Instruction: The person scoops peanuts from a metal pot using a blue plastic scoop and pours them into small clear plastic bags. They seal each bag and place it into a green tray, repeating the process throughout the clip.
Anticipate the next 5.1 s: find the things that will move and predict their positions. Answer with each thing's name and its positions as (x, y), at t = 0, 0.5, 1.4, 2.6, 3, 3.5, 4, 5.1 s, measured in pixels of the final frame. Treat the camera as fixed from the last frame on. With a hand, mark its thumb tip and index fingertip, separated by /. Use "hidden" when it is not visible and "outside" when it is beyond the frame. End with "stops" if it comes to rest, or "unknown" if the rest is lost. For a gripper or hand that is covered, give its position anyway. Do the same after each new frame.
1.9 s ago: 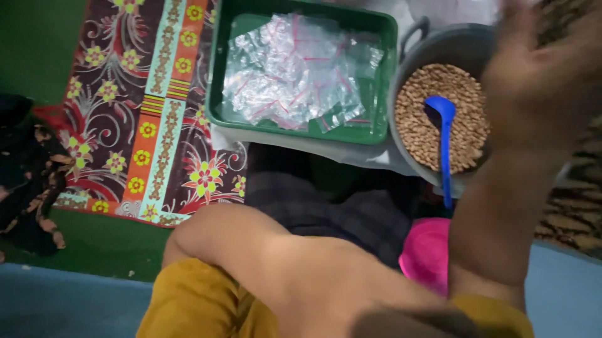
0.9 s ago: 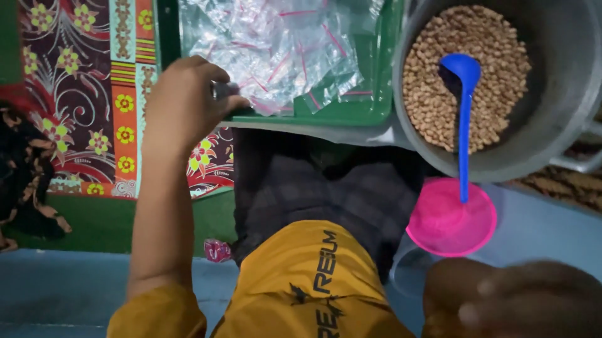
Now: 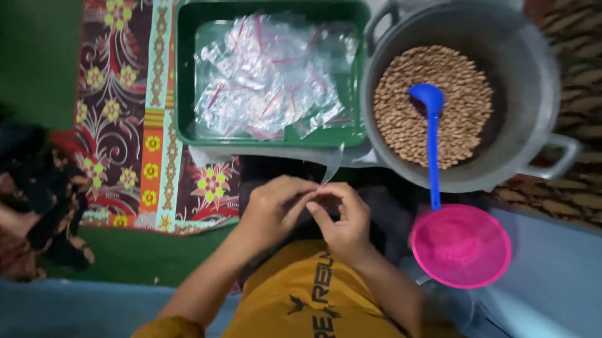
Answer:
blue plastic scoop: (433, 130) (433, 130) (433, 130) (448, 126) (468, 122) (475, 124) (453, 118) (448, 118)
small clear zip bag: (330, 170) (330, 176) (343, 204) (322, 203) (347, 152) (395, 111) (395, 100) (397, 90)
left hand: (316, 194)/(318, 190) (338, 202)/(336, 198) (335, 212)/(339, 207) (320, 212)/(317, 206) (342, 161)/(345, 156) (389, 118)/(391, 114) (391, 106)/(394, 103) (397, 105)/(394, 76)
right hand: (310, 203)/(320, 189) (341, 194)/(342, 194) (402, 210)/(442, 201) (472, 165)/(465, 150) (501, 174)/(493, 156) (514, 178)/(506, 160) (489, 162)/(482, 148) (474, 217)/(473, 192)

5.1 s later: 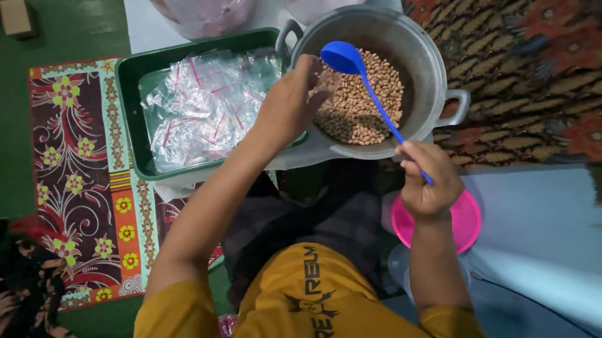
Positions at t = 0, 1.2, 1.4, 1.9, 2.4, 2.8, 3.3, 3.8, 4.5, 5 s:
small clear zip bag: (325, 83) (333, 181) (337, 184) (410, 147) hidden hidden hidden hidden hidden hidden
small clear zip bag: hidden hidden hidden hidden hidden (222, 131) (261, 147) (293, 170) (296, 184) (286, 166)
left hand: (329, 96)/(318, 72) (339, 178)/(340, 171) (337, 181)/(339, 180) (258, 135)/(249, 116) (229, 132)/(216, 122) (222, 127)/(219, 125) (254, 134)/(256, 124) (272, 161)/(277, 155) (290, 186)/(293, 187) (296, 187)/(295, 187)
right hand: (412, 163)/(407, 145) (344, 173)/(345, 176) (342, 176)/(342, 183) (437, 129)/(435, 131) outside (287, 169)/(283, 154) (298, 185)/(306, 134) (314, 166)/(315, 155) (296, 184)/(303, 170) (291, 184)/(298, 177)

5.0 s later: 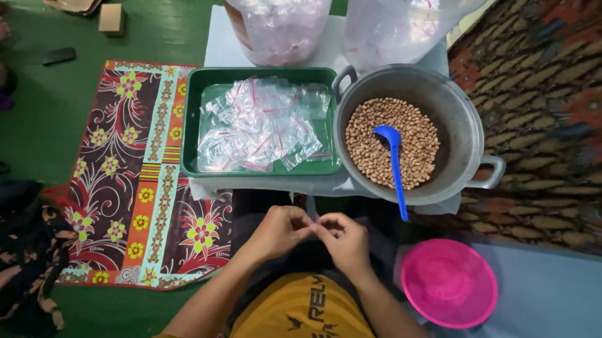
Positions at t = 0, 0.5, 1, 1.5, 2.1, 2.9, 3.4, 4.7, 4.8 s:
blue plastic scoop: (395, 162) (395, 162) (395, 162) (399, 163) (415, 152) (436, 154) (416, 153) (410, 170) (410, 170)
small clear zip bag: (309, 210) (312, 213) (317, 228) (311, 204) (320, 174) (369, 145) (372, 141) (351, 229) (345, 238)
left hand: (314, 233)/(313, 233) (309, 224)/(310, 221) (309, 238)/(312, 233) (311, 213)/(310, 210) (318, 173)/(320, 169) (367, 151)/(364, 150) (371, 141)/(364, 131) (351, 232)/(348, 232) (343, 236)/(340, 236)
right hand: (310, 229)/(318, 223) (321, 222)/(320, 221) (348, 234)/(351, 237) (394, 204)/(402, 198) (438, 170)/(432, 161) (470, 188)/(463, 175) (446, 204)/(440, 191) (353, 231)/(353, 232) (349, 236)/(350, 236)

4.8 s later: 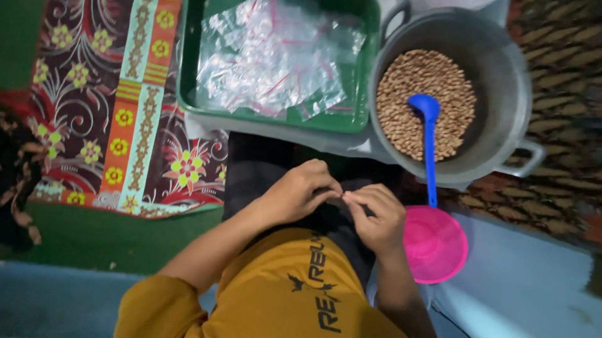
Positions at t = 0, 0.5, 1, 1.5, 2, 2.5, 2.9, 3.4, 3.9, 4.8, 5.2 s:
blue plastic scoop: (429, 138) (429, 138) (429, 138) (429, 138) (429, 138) (429, 138) (429, 138) (429, 138) (429, 138) (434, 120) (440, 102)
small clear zip bag: (340, 197) (435, 188) hidden hidden hidden hidden hidden hidden hidden hidden hidden
small clear zip bag: hidden hidden (250, 61) (306, 181) (323, 169) (325, 166) (314, 159) (322, 176) (327, 185) (317, 171) (317, 172)
left hand: (339, 194)/(335, 193) (270, 75)/(260, 55) (248, 55)/(251, 56) (305, 189)/(315, 173) (313, 165)/(316, 161) (319, 174)/(325, 167) (319, 183)/(322, 172) (315, 175)/(318, 178) (318, 194)/(314, 197) (308, 181)/(316, 183) (317, 183)/(312, 181)
right hand: (346, 195)/(346, 196) (462, 182)/(457, 188) (506, 8)/outside (318, 180)/(315, 172) (326, 177)/(328, 169) (320, 181)/(325, 175) (326, 178)/(328, 172) (331, 182)/(331, 180) (333, 191)/(329, 188) (439, 172)/(445, 166) (455, 118)/(454, 113)

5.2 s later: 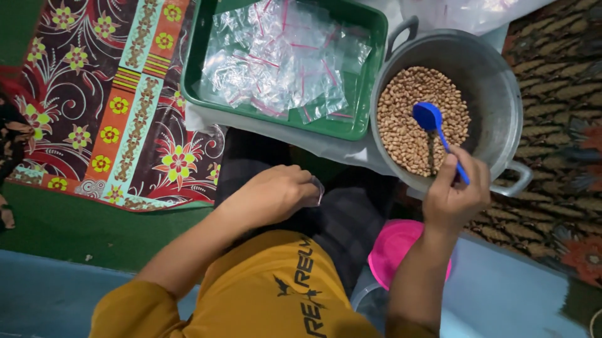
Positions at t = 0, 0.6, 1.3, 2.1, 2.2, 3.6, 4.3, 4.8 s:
blue plastic scoop: (440, 136) (459, 138) (498, 136) (498, 138) (496, 137) (454, 139) stops
small clear zip bag: (316, 191) (331, 165) (423, 94) (416, 95) (416, 95) (432, 199) (396, 194) hidden
left hand: (315, 201)/(310, 198) (332, 170)/(325, 166) (419, 101)/(418, 97) (398, 95)/(402, 104) (393, 96)/(402, 104) (435, 198)/(424, 186) (399, 192)/(396, 191) (409, 32)/(404, 34)
right hand: (452, 151)/(451, 146) (488, 180)/(482, 168) (506, 185)/(501, 170) (508, 186)/(505, 172) (508, 186)/(504, 172) (415, 184)/(419, 186) (397, 191)/(402, 194) (431, 196)/(435, 196)

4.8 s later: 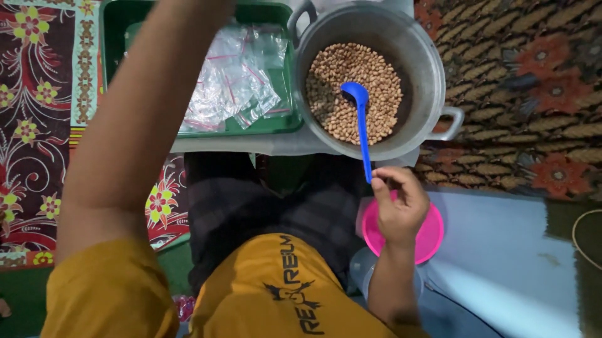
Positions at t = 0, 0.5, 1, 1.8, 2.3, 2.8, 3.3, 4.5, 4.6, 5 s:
blue plastic scoop: (361, 121) (361, 121) (361, 121) (361, 121) (361, 121) (361, 121) (361, 121) (385, 87) (389, 92) (411, 112)
small clear zip bag: hidden hidden (214, 94) (295, 191) (304, 217) (287, 201) (298, 209) (314, 69) (313, 64) (319, 67)
left hand: (294, 31)/(291, 34) (215, 116)/(217, 100) (218, 93)/(212, 90) (292, 217)/(279, 203) (298, 214)/(298, 212) (296, 222)/(294, 217) (294, 210)/(301, 207) (288, 79)/(302, 71) (293, 79)/(304, 71) (304, 80)/(309, 74)
right hand: (375, 174)/(379, 172) (349, 193)/(352, 190) (293, 231)/(287, 222) (305, 196)/(305, 199) (313, 214)/(322, 215) (296, 213)/(296, 208) (302, 203)/(303, 201) (378, 137)/(378, 122) (384, 134)/(379, 122) (434, 147)/(425, 137)

